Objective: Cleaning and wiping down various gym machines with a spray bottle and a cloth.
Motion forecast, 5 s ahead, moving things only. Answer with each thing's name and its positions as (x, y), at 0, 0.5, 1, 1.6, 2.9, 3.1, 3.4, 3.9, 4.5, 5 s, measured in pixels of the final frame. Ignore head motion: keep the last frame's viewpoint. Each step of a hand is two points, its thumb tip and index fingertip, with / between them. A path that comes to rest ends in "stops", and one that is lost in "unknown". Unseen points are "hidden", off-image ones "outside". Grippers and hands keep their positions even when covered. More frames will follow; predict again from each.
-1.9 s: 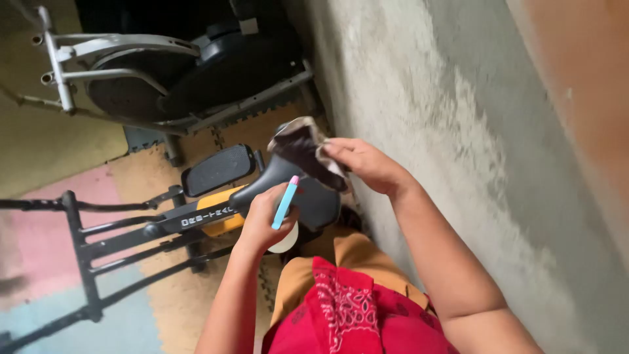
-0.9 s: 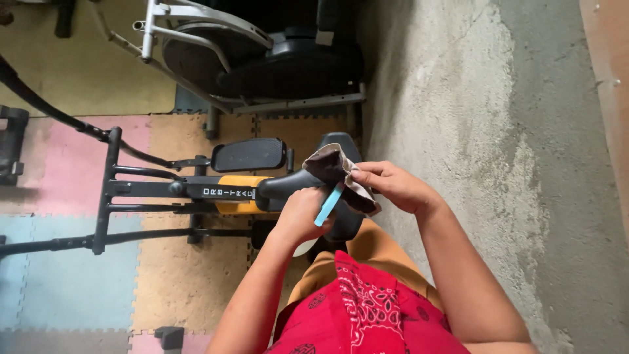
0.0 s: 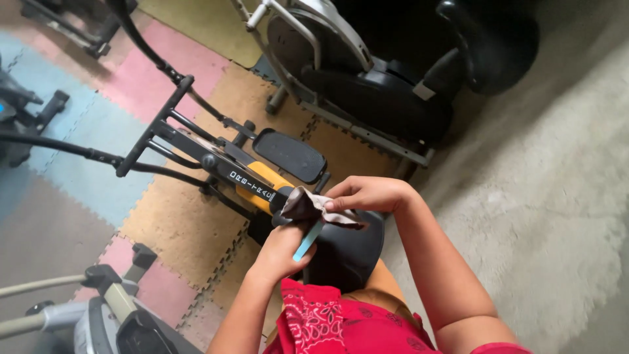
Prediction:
spray bottle with blue head and pink nozzle: (307, 243) (293, 250) (244, 281) (294, 282) (179, 255) (172, 250) (183, 253) (184, 246) (161, 163) (116, 134)
white and brown cleaning cloth: (316, 207) (290, 216) (260, 239) (333, 262) (312, 253) (310, 239) (220, 229) (298, 228) (305, 213) (308, 212)
left hand: (311, 246)/(314, 226) (300, 251)/(298, 237) (251, 282)/(250, 260) (300, 291)/(303, 263) (179, 261)/(190, 241) (176, 258)/(184, 238) (189, 263)/(194, 239) (190, 252)/(198, 234) (163, 168)/(174, 151) (124, 137)/(130, 123)
right hand: (328, 207)/(320, 215) (303, 215)/(301, 225) (271, 243)/(271, 243) (308, 274)/(312, 242) (291, 254)/(306, 230) (291, 225)/(309, 211) (233, 219)/(223, 221) (312, 231)/(296, 233) (304, 206)/(313, 206) (305, 203)/(313, 210)

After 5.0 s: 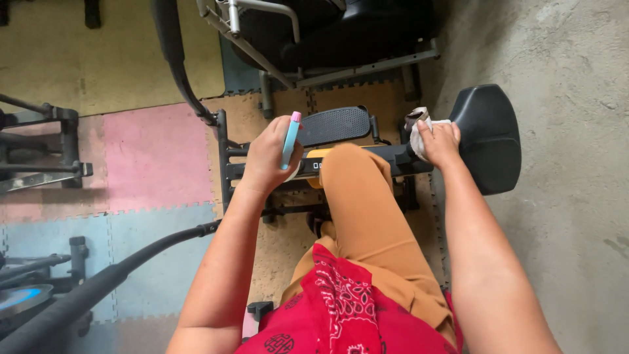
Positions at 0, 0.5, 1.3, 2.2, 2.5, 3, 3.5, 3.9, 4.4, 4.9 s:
spray bottle with blue head and pink nozzle: (290, 146) (279, 143) (294, 116) outside outside outside outside outside outside outside
white and brown cleaning cloth: (423, 132) (422, 110) (423, 110) (423, 119) outside outside outside outside outside outside
left hand: (296, 143)/(298, 125) (288, 140)/(292, 121) (303, 119)/(304, 92) outside outside outside outside outside outside outside
right hand: (420, 123)/(422, 130) (422, 104)/(425, 115) (423, 98)/(430, 113) (429, 110)/(429, 119) outside outside outside outside outside outside

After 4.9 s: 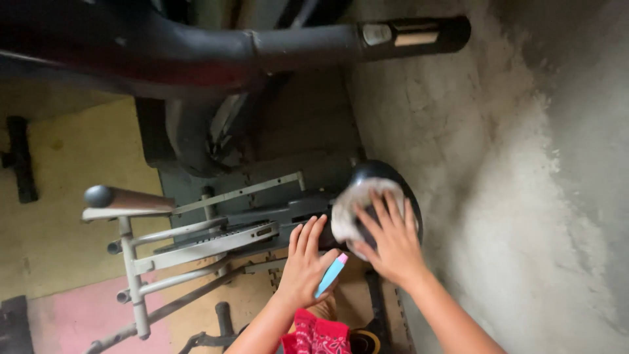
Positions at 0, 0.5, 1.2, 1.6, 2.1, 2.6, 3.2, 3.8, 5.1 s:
spray bottle with blue head and pink nozzle: (330, 276) (327, 266) (330, 267) (332, 263) (334, 261) (331, 262) (326, 266) (325, 266) (283, 294)
white and brown cleaning cloth: (367, 209) (377, 199) (377, 201) (377, 200) (379, 201) (389, 246) (354, 198) (394, 207) (339, 238)
left hand: (334, 279)/(337, 252) (335, 274)/(336, 246) (339, 270)/(338, 246) (336, 273)/(341, 246) (336, 273)/(343, 248) (333, 269)/(340, 246) (329, 274)/(337, 255) (330, 276)/(338, 257) (291, 292)/(292, 275)
right hand: (354, 242)/(357, 205) (359, 204)/(364, 181) (365, 203)/(364, 178) (364, 200)/(363, 176) (367, 198)/(367, 177) (372, 253)/(389, 219) (338, 206)/(347, 185) (387, 204)/(410, 182) (332, 264)/(321, 231)

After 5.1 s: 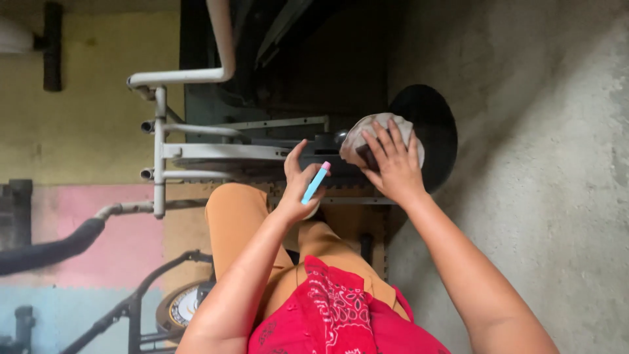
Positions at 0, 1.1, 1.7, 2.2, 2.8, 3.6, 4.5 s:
spray bottle with blue head and pink nozzle: (313, 188) (298, 188) (303, 177) (309, 169) (303, 168) (337, 172) (340, 155)
white and brown cleaning cloth: (380, 145) (353, 125) (352, 121) (352, 116) (354, 120) (392, 166) (434, 141)
left hand: (320, 188)/(326, 171) (306, 192)/(304, 168) (310, 182)/(312, 160) (313, 176)/(318, 152) (308, 173)/(315, 148) (335, 181)/(354, 162) (350, 160)/(357, 135)
right hand: (365, 171)/(366, 132) (331, 124)/(346, 119) (334, 119)/(345, 115) (334, 111)/(347, 108) (338, 118)/(348, 107) (365, 173)/(389, 150) (418, 129)/(452, 117)

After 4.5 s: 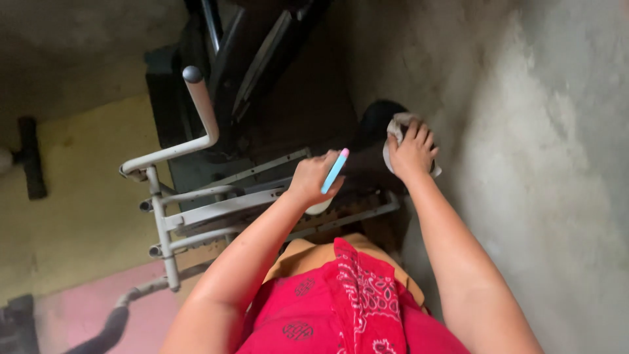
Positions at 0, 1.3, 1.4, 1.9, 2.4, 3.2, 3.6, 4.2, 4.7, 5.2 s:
spray bottle with blue head and pink nozzle: (330, 179) (323, 255) (314, 261) (258, 273) (231, 281) (250, 241) (255, 240) (259, 239) (284, 245) (307, 253)
white and brown cleaning cloth: (407, 143) (304, 228) (302, 235) (237, 217) (200, 217) (241, 196) (323, 153) (275, 182) (288, 173) (304, 181)
left hand: (340, 181)/(340, 158) (329, 237)/(316, 227) (322, 245)/(312, 236) (265, 268)/(249, 257) (234, 272)/(225, 262) (257, 237)/(246, 226) (262, 237)/(251, 223) (265, 237)/(255, 226) (289, 241)/(276, 232) (309, 244)/(296, 239)
right hand: (390, 137)/(416, 119) (300, 222)/(285, 222) (294, 228)/(285, 226) (225, 213)/(232, 213) (217, 232)/(188, 217) (247, 206)/(236, 195) (326, 165)/(317, 149) (270, 183)/(270, 177) (288, 172)/(291, 172) (313, 200)/(304, 189)

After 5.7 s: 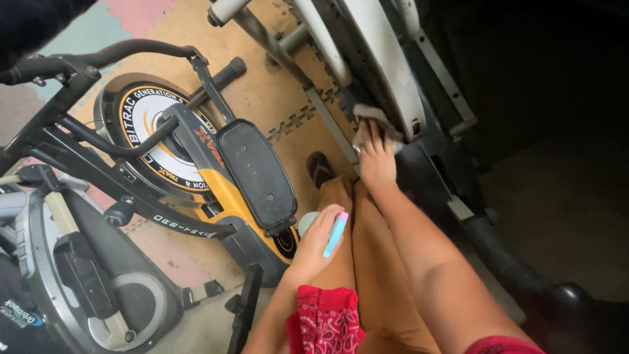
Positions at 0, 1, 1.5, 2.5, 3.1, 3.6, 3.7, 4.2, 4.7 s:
spray bottle with blue head and pink nozzle: (330, 233) (347, 236) (339, 251) (272, 255) (267, 255) (285, 214) (286, 207) (283, 188) (294, 192)
white and brown cleaning cloth: (375, 129) (428, 231) (426, 166) (264, 235) (280, 202) (361, 169) (362, 174) (327, 109) (355, 166)
left hand: (340, 233)/(341, 211) (356, 238)/(364, 218) (352, 258)/(353, 234) (284, 267)/(268, 237) (272, 257)/(263, 238) (290, 218)/(284, 197) (291, 213)/(284, 190) (287, 193)/(279, 169) (302, 198)/(294, 175)
right hand: (360, 155)/(366, 137) (403, 224)/(405, 224) (403, 184)/(407, 166) (286, 236)/(279, 235) (295, 205)/(289, 212) (355, 186)/(356, 170) (360, 194)/(360, 176) (330, 136)/(322, 115) (362, 191)/(351, 171)

